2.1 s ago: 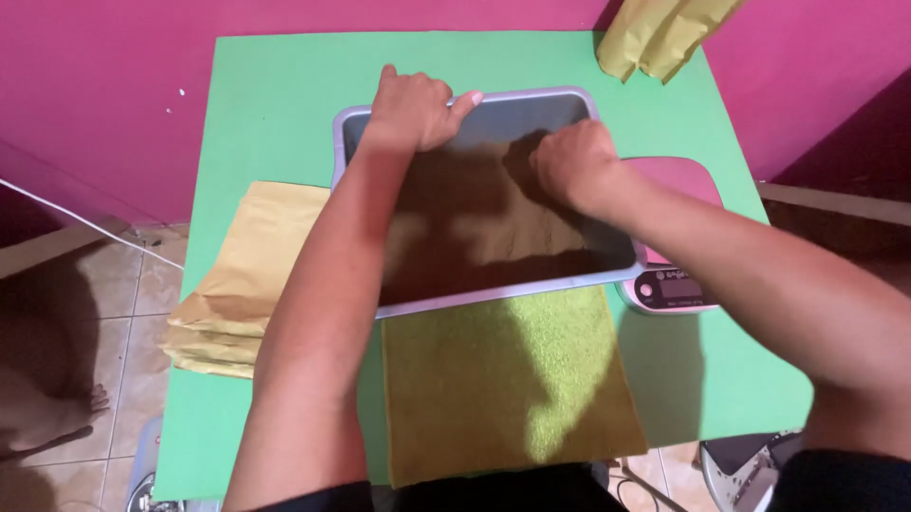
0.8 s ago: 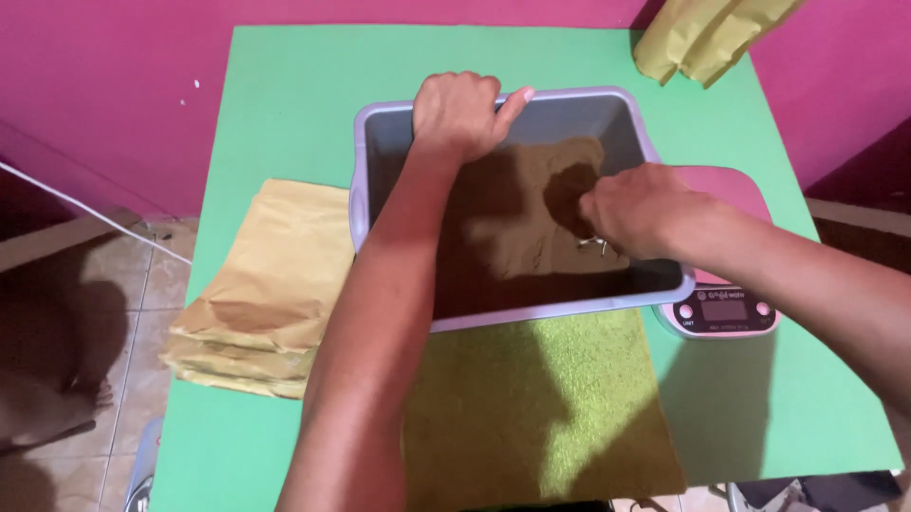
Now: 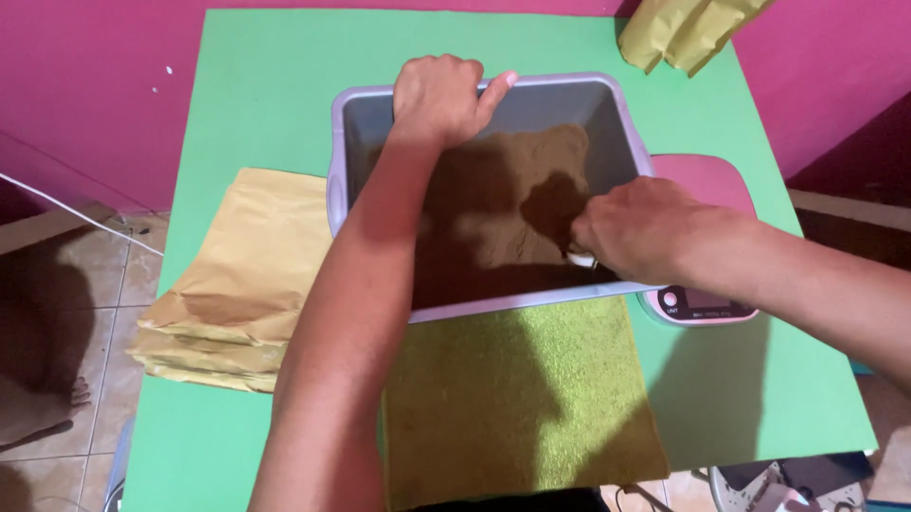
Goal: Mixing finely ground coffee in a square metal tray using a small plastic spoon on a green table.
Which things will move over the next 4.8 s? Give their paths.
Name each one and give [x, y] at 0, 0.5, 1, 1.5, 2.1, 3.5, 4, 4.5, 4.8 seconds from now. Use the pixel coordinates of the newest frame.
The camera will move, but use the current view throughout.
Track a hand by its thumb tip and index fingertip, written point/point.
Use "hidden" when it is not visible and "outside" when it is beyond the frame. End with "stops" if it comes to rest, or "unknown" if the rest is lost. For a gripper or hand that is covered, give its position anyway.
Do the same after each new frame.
small spoon: [581, 257] [526, 256] [443, 267] [419, 225] [415, 155] [415, 141] [475, 143] [503, 124] [550, 124]
left hand: [512, 75]/[466, 99] [485, 42]/[465, 63] [488, 56]/[471, 51] [476, 18]/[462, 44] [477, 38]/[466, 54] [465, 28]/[457, 45] [468, 45]/[459, 57] [505, 67]/[470, 74] [510, 76]/[469, 86]
right hand: [605, 240]/[610, 262] [556, 237]/[560, 252] [453, 272]/[468, 262] [439, 212]/[440, 217] [453, 160]/[449, 176] [449, 148]/[437, 159] [495, 146]/[501, 141] [538, 105]/[537, 108] [592, 111]/[587, 118]

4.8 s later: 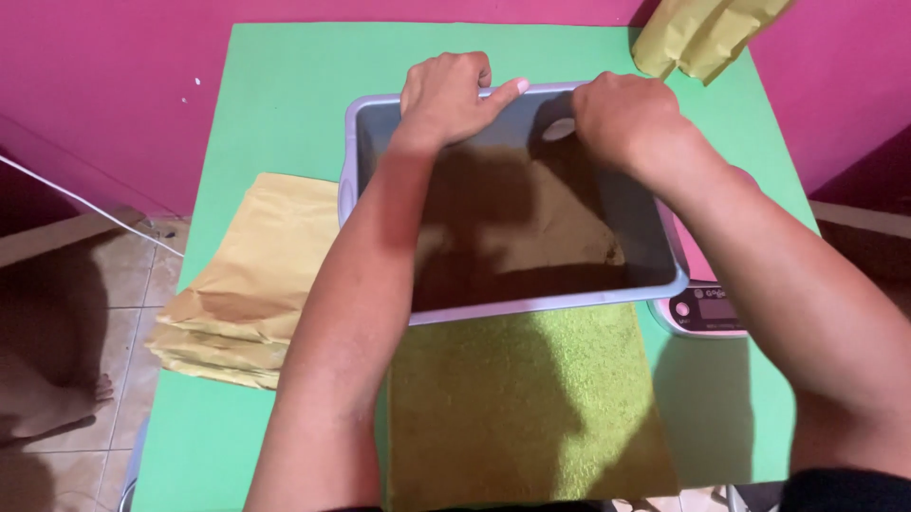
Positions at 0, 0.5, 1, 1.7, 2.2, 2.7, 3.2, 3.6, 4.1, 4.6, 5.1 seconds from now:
small spoon: [561, 129] [548, 150] [484, 153] [569, 201] [539, 185] [523, 164] [529, 212] [485, 193] [502, 204] [519, 213] [534, 223]
left hand: [521, 82]/[481, 94] [521, 80]/[482, 88] [499, 33]/[468, 76] [506, 66]/[481, 90] stops
right hand: [603, 116]/[599, 123] [585, 148]/[584, 145] [525, 150]/[522, 164] [581, 197]/[594, 212] [600, 174]/[567, 178] [543, 162]/[547, 170] [549, 180]/[546, 186] [494, 198]/[517, 209] [511, 179]/[517, 189] [560, 163]/[565, 184] [555, 206]/[552, 205]

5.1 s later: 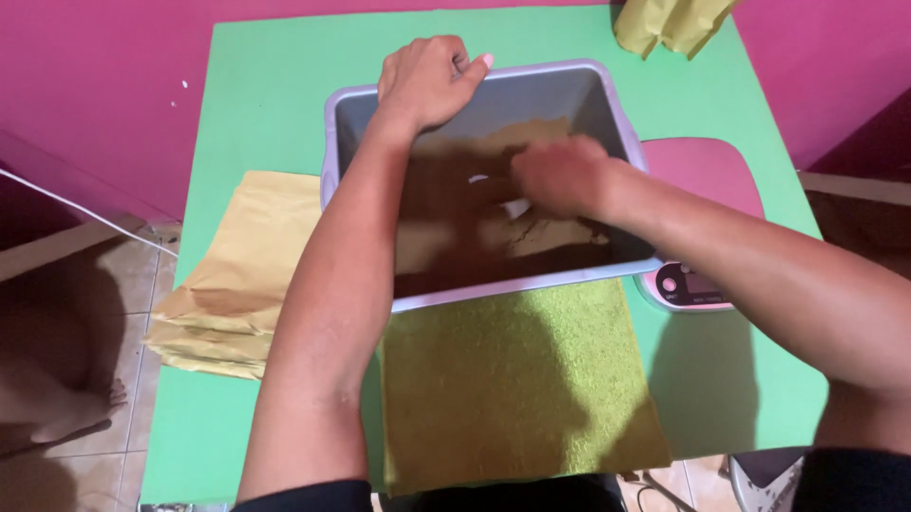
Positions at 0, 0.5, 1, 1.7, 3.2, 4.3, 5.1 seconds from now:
small spoon: [518, 208] [503, 202] [511, 192] [503, 187] [512, 205] [535, 236] [525, 177]
right hand: [538, 190]/[535, 189] [529, 177]/[524, 181] [528, 185]/[526, 172] [509, 177]/[511, 168] [533, 196]/[523, 175] [550, 219]/[558, 233] [556, 169]/[558, 165]

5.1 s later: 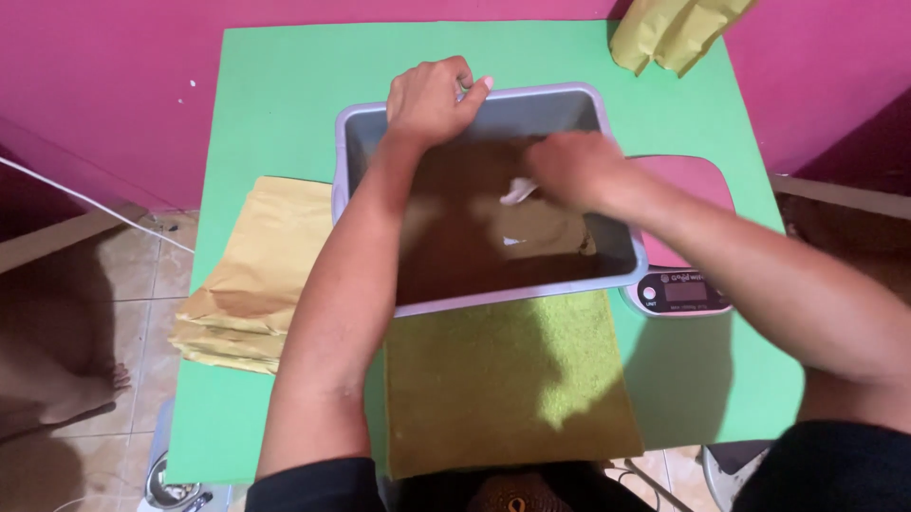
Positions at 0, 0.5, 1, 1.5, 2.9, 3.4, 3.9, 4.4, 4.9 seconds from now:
small spoon: [520, 191] [520, 226] [550, 198] [516, 196] [519, 181] [522, 184] [520, 189] [523, 199] [518, 205]
right hand: [548, 185]/[550, 180] [529, 208]/[522, 216] [566, 190]/[561, 180] [525, 202]/[533, 193] [545, 161]/[548, 179] [555, 160]/[555, 177] [547, 162]/[546, 177] [546, 171]/[543, 180] [537, 182]/[536, 193]

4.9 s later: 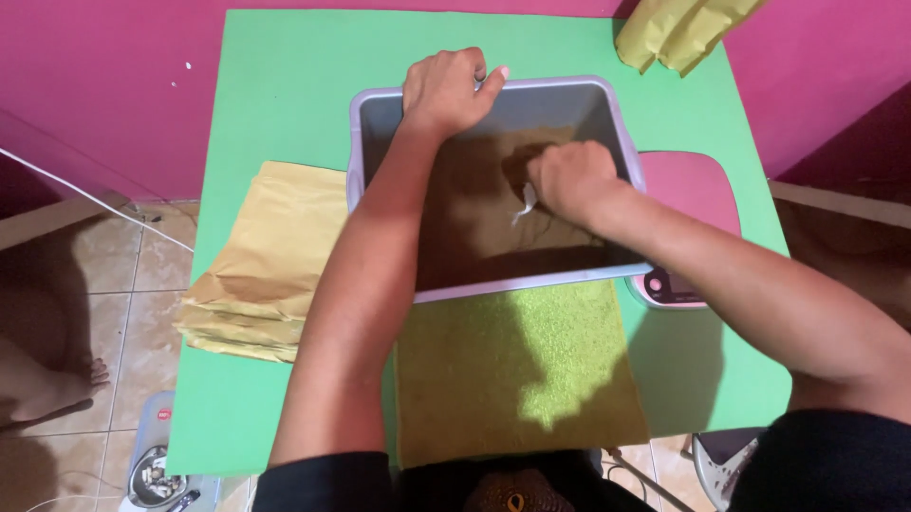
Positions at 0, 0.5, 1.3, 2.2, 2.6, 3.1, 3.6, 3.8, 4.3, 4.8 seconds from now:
small spoon: [528, 198] [518, 202] [561, 145] [549, 128] [540, 180] [561, 206] [532, 115] [539, 129] [555, 167] [572, 207]
right hand: [549, 174]/[546, 186] [533, 182]/[543, 191] [584, 130]/[594, 145] [571, 117]/[578, 132] [568, 165]/[571, 180] [554, 160]/[556, 166] [541, 98]/[556, 112] [558, 121]/[558, 138] [545, 181]/[532, 157] [588, 192]/[568, 207]

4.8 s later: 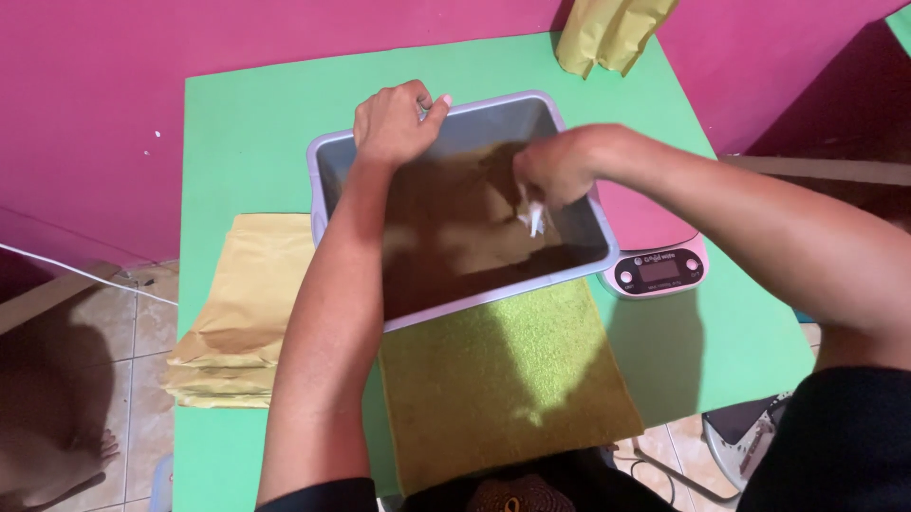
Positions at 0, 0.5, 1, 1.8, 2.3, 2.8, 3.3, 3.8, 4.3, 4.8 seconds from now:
small spoon: [534, 215] [476, 186] [425, 161] [458, 172] [489, 179] [511, 200] [512, 173] [464, 197] [500, 187] [543, 217]
left hand: [444, 99]/[426, 111] [440, 93]/[426, 112] [421, 74]/[413, 96] [425, 80]/[418, 97] [426, 84]/[420, 98] [429, 88]/[420, 99] [429, 89]/[421, 100] stops
right hand: [545, 199]/[531, 216] [511, 149]/[505, 149] [440, 168]/[432, 174] [512, 164]/[483, 171] [514, 168]/[528, 172] [539, 178]/[546, 199] [540, 148]/[542, 176] [492, 186]/[489, 193] [528, 164]/[532, 185] [551, 181]/[553, 201]

